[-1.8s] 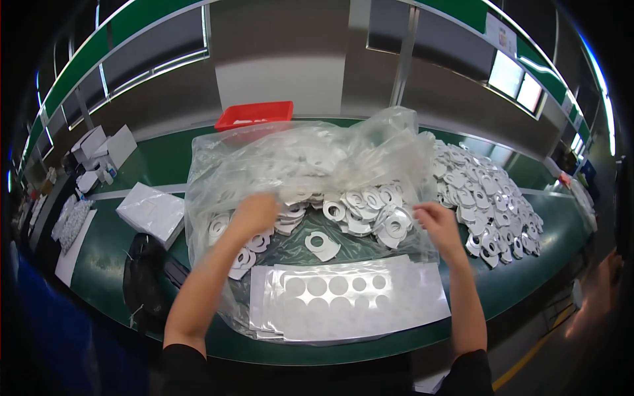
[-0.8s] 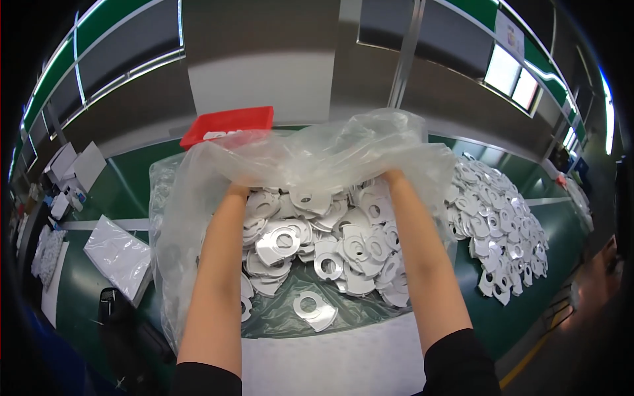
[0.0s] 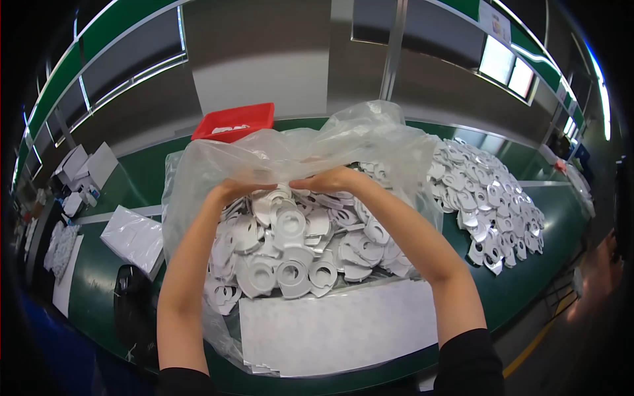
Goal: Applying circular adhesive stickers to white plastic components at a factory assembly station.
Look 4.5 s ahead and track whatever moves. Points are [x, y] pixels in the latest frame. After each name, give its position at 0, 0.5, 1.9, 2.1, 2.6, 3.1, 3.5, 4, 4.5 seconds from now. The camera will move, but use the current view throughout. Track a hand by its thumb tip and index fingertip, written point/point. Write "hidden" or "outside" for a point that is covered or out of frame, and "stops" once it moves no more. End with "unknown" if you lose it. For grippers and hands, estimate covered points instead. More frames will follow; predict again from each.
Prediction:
large clear plastic bag: [307, 153] [301, 131] [313, 129] [320, 145] [286, 149] [298, 159] [312, 158] stops
heap of white plastic components: [302, 236] [303, 264] [303, 264] [303, 264] [303, 264] [303, 264] [303, 264] [303, 264] [299, 256]
white plastic component with round hole: hidden hidden outside outside outside outside outside outside [277, 341]
left hand: [272, 181]/[268, 174] [249, 168]/[237, 165] [225, 173]/[212, 156] [225, 237]/[209, 200] [195, 238]/[183, 228] [198, 245]/[179, 223] outside outside [287, 373]/[283, 338]
right hand: [294, 184]/[295, 171] [324, 135]/[318, 128] [370, 161]/[369, 136] [405, 182]/[413, 164] [350, 168]/[338, 166] [400, 161]/[406, 144] [423, 295]/[417, 286] [360, 356]/[345, 327] [324, 289]/[316, 275]

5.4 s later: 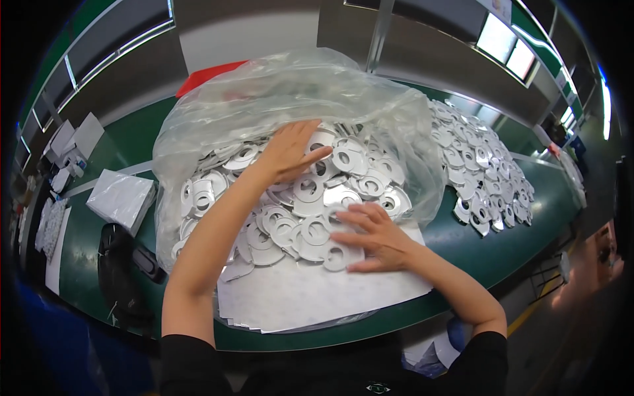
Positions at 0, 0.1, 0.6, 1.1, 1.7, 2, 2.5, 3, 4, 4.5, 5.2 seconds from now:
white plastic component with round hole: hidden hidden hidden hidden [329, 232] [329, 232] [329, 232] [329, 232] [294, 219] [289, 212] [304, 230]
left hand: [326, 153]/[317, 124] [333, 168]/[328, 134] [291, 243]/[311, 222] [286, 213]/[307, 190] [240, 257]/[236, 211] [267, 218]/[274, 178] [288, 231]/[297, 193] [275, 195]/[277, 174] [277, 233]/[295, 221] [267, 225]/[292, 217] [285, 217]/[311, 225]
right hand: [352, 268]/[336, 236] [350, 243]/[337, 214] [328, 176]/[314, 147] [373, 233]/[365, 203] [380, 220]/[373, 186] [413, 244]/[423, 215] [379, 246]/[388, 210] [299, 176]/[293, 157] [326, 282]/[335, 268] [328, 301]/[327, 287] [326, 302]/[324, 287]

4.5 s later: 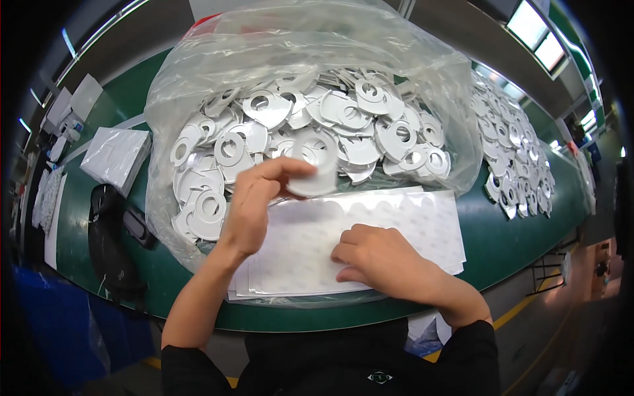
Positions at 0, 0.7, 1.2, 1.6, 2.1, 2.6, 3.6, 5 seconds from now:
white plastic component with round hole: [313, 164] [327, 190] [330, 195] [330, 193] [336, 195] [329, 205] stops
clear circular sticker: hidden hidden hidden hidden [422, 270] [367, 178] [330, 195] [325, 196]
left hand: [278, 180]/[310, 172] [299, 171]/[332, 183] [300, 175]/[342, 182] [300, 176]/[343, 181] [303, 180]/[346, 190] [326, 189]/[347, 197] [296, 178]/[344, 195] [331, 199]/[338, 193]
right hand: [345, 275]/[345, 259] [342, 276]/[341, 258] [341, 279]/[343, 265] [347, 285]/[345, 278] [416, 264]/[432, 260] [383, 186]/[395, 174] [347, 200]/[354, 194] [346, 208]/[349, 198]

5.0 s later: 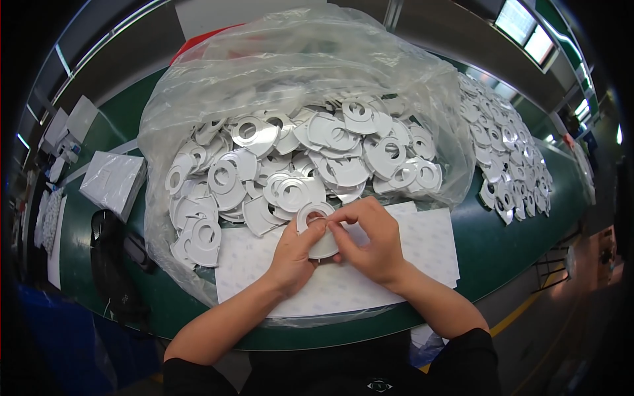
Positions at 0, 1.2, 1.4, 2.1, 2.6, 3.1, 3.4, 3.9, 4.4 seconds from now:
white plastic component with round hole: [318, 231] [330, 241] [330, 243] [328, 242] [476, 102] hidden hidden hidden hidden
white plastic component with round hole: [298, 193] [298, 193] [298, 193] [298, 193] [298, 193] [298, 193] [295, 190] [289, 223] [311, 222]
clear circular sticker: [316, 219] [330, 231] [331, 233] [330, 233] hidden hidden hidden hidden hidden
left hand: [322, 222]/[330, 214] [319, 221]/[340, 210] [293, 212]/[341, 208] [295, 200]/[342, 207] [307, 212]/[329, 200] [289, 207]/[285, 176] [289, 205]/[285, 169] [265, 193]/[283, 208] [281, 203]/[319, 207]
right hand: [337, 229]/[340, 220] [340, 215]/[349, 225] [331, 222]/[354, 230] [348, 222]/[357, 224] [487, 145]/[474, 143] [367, 226]/[365, 212] [339, 271]/[335, 251] [343, 278]/[339, 259] [358, 285]/[356, 277]

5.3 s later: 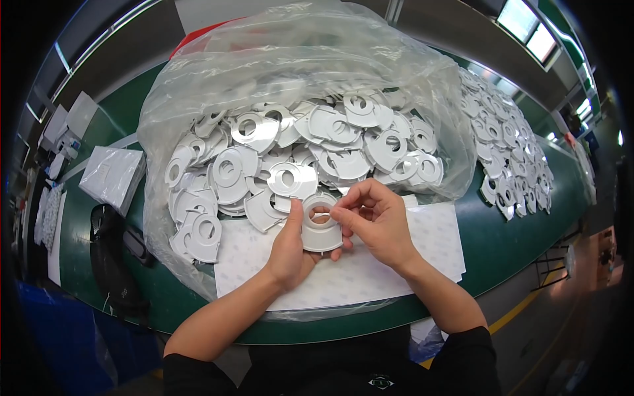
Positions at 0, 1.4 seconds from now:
left hand: [291, 196]/[341, 214] [324, 218]/[333, 208]
right hand: [337, 214]/[346, 205] [353, 207]/[345, 188]

